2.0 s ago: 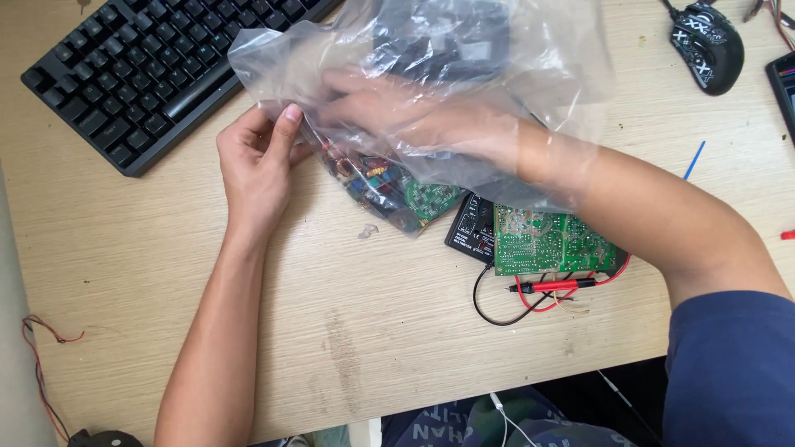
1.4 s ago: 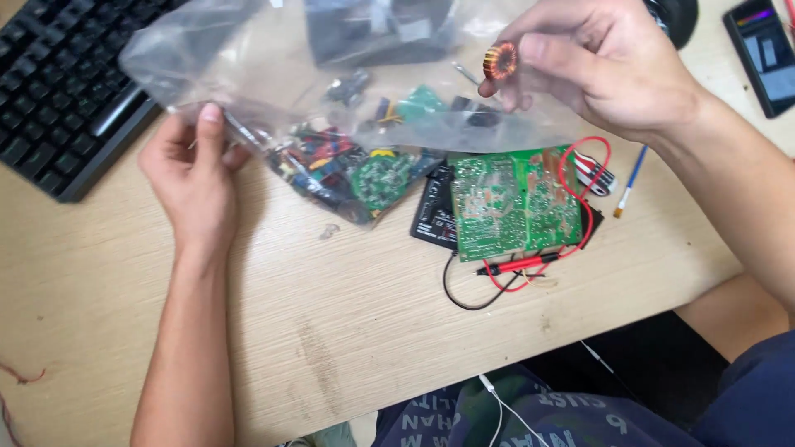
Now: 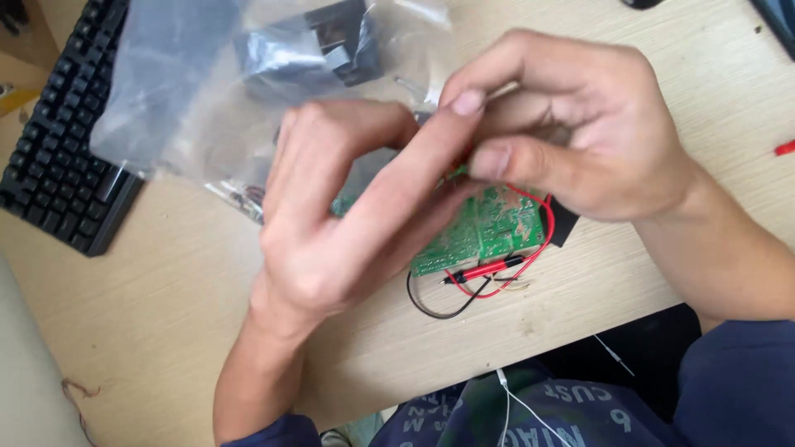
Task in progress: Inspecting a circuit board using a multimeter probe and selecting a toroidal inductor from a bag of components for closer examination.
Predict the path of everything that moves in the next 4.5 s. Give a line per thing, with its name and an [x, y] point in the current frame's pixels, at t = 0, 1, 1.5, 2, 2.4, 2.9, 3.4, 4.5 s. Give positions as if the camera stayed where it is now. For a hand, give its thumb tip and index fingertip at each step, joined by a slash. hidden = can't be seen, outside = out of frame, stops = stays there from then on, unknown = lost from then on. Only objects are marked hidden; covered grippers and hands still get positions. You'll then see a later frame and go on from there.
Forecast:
red copper-wound toroidal inductor: hidden [432, 199] [438, 196] [425, 198] [430, 211] [435, 216] [439, 225] [449, 180]
left hand: [454, 165]/[445, 108] [413, 177]/[409, 148] [410, 170]/[411, 141] [419, 192]/[417, 140] [413, 202]/[416, 146] [407, 202]/[430, 156] [423, 211]/[433, 164] [418, 200]/[415, 139]
right hand: [482, 161]/[454, 107] [473, 208]/[470, 148] [463, 197]/[471, 204] [455, 204]/[453, 175] [466, 214]/[475, 214] [477, 225]/[445, 187] [483, 231]/[451, 193] [473, 180]/[444, 151]

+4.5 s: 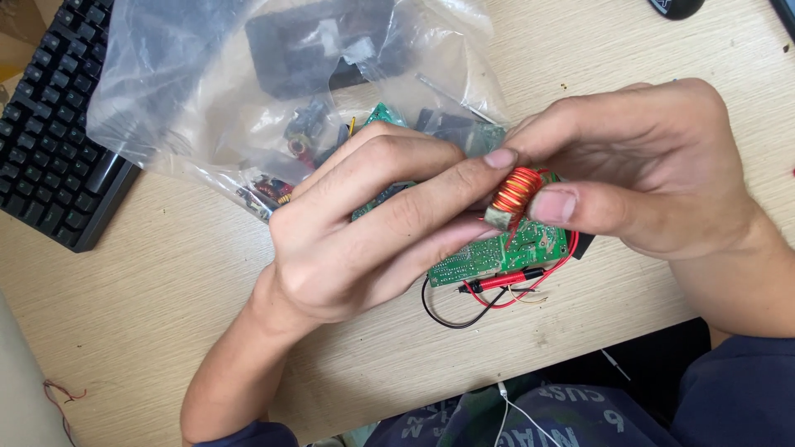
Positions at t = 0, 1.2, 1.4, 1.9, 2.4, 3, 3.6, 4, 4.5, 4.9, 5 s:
red copper-wound toroidal inductor: [513, 199] [559, 226] [559, 225] [557, 228] [536, 232] [524, 233] [524, 213] [506, 203] [504, 195] [517, 215] [517, 220]
left hand: [486, 223]/[491, 156] [529, 242]/[532, 190] [527, 263]/[532, 194] [529, 229]/[531, 216] [526, 279]/[499, 208] [507, 232]/[495, 196] [506, 226]/[491, 181] [498, 216]/[483, 174] [491, 215]/[485, 165] [499, 234]/[490, 187] [500, 246]/[492, 192]
right hand: [533, 199]/[496, 162] [558, 209]/[510, 224] [560, 210]/[511, 228] [558, 210]/[509, 227] [579, 227]/[534, 181] [539, 241]/[533, 195] [540, 229]/[527, 174] [519, 215]/[510, 170] [514, 197]/[515, 163] [522, 220]/[527, 176] [532, 222]/[533, 180]

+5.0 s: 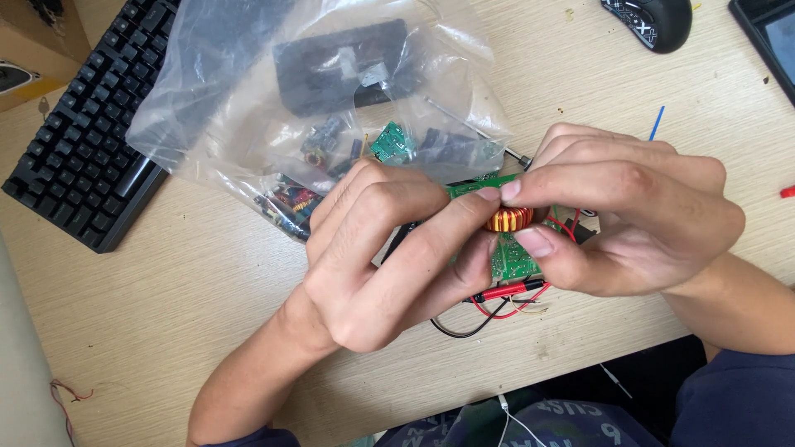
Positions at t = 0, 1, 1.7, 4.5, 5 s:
clear plastic bag of electronic components: [319, 110] [319, 110] [319, 110] [353, 154] [352, 154]
right hand: [522, 222]/[522, 186] [515, 241]/[516, 198] [509, 236]/[514, 199] [314, 164]/[299, 156] [310, 167]/[298, 156]

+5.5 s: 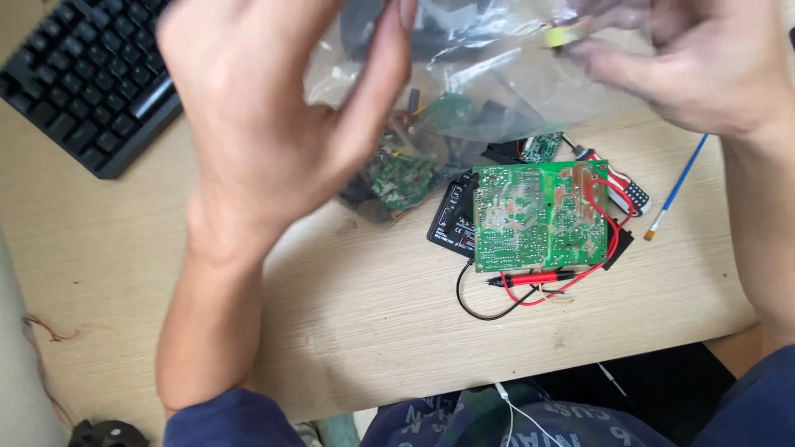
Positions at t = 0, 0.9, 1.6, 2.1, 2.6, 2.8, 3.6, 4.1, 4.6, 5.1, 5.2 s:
clear plastic bag of electronic components: [441, 93] [551, 1] stops
toroidal inductor with yellow tape: [565, 34] [681, 126] [680, 151] [696, 176] [703, 187] [694, 177] [691, 179] [695, 172] [685, 173] [687, 161] [687, 165]
left hand: outside/[362, 11] [712, 145]/[717, 96] [694, 150]/[717, 102] [736, 180]/[734, 136] [727, 218]/[730, 159] [730, 202]/[720, 154] [723, 193]/[694, 175] [728, 192]/[708, 155] [731, 191]/[714, 147] [726, 174]/[719, 135] [727, 172]/[719, 132]
right hand: [577, 63]/outside [665, 164]/[743, 88] [649, 184]/[719, 119] [680, 198]/[720, 150] [709, 216]/[717, 165] [715, 200]/[732, 154] [722, 205]/[713, 167] [705, 200]/[705, 158] [695, 200]/[688, 158] [695, 188]/[688, 135] [694, 184]/[690, 139]

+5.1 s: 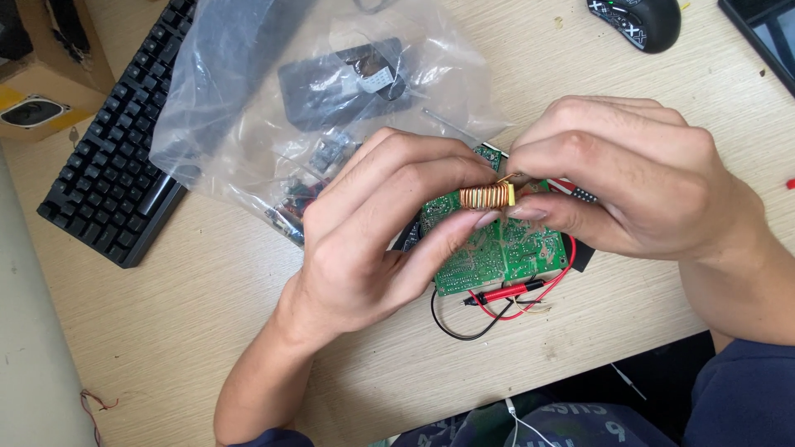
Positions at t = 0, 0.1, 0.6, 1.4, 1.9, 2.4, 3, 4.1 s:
toroidal inductor with yellow tape: [487, 196] [488, 199] [491, 200] [506, 209] [510, 230] [504, 223] [514, 246] [492, 214]
left hand: [483, 210]/[485, 177] [475, 211]/[484, 175] [505, 236]/[489, 161] [504, 237]/[488, 208] [499, 251]/[501, 210] [483, 226]/[495, 188] [484, 232]/[508, 208] [495, 227]/[490, 189]
right hand: [514, 213]/[510, 167] [516, 209]/[513, 169] [525, 201]/[527, 183] [538, 242]/[516, 193] [551, 255]/[527, 221] [541, 236]/[523, 191] [556, 262]/[525, 223] [515, 228]/[510, 184]

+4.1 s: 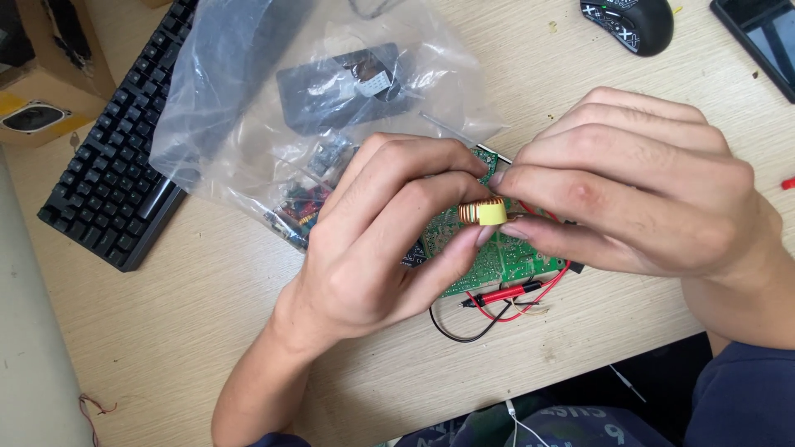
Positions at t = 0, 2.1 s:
clear plastic bag of electronic components: [320, 124] [322, 157]
left hand: [485, 224]/[480, 188] [280, 237]/[278, 260]

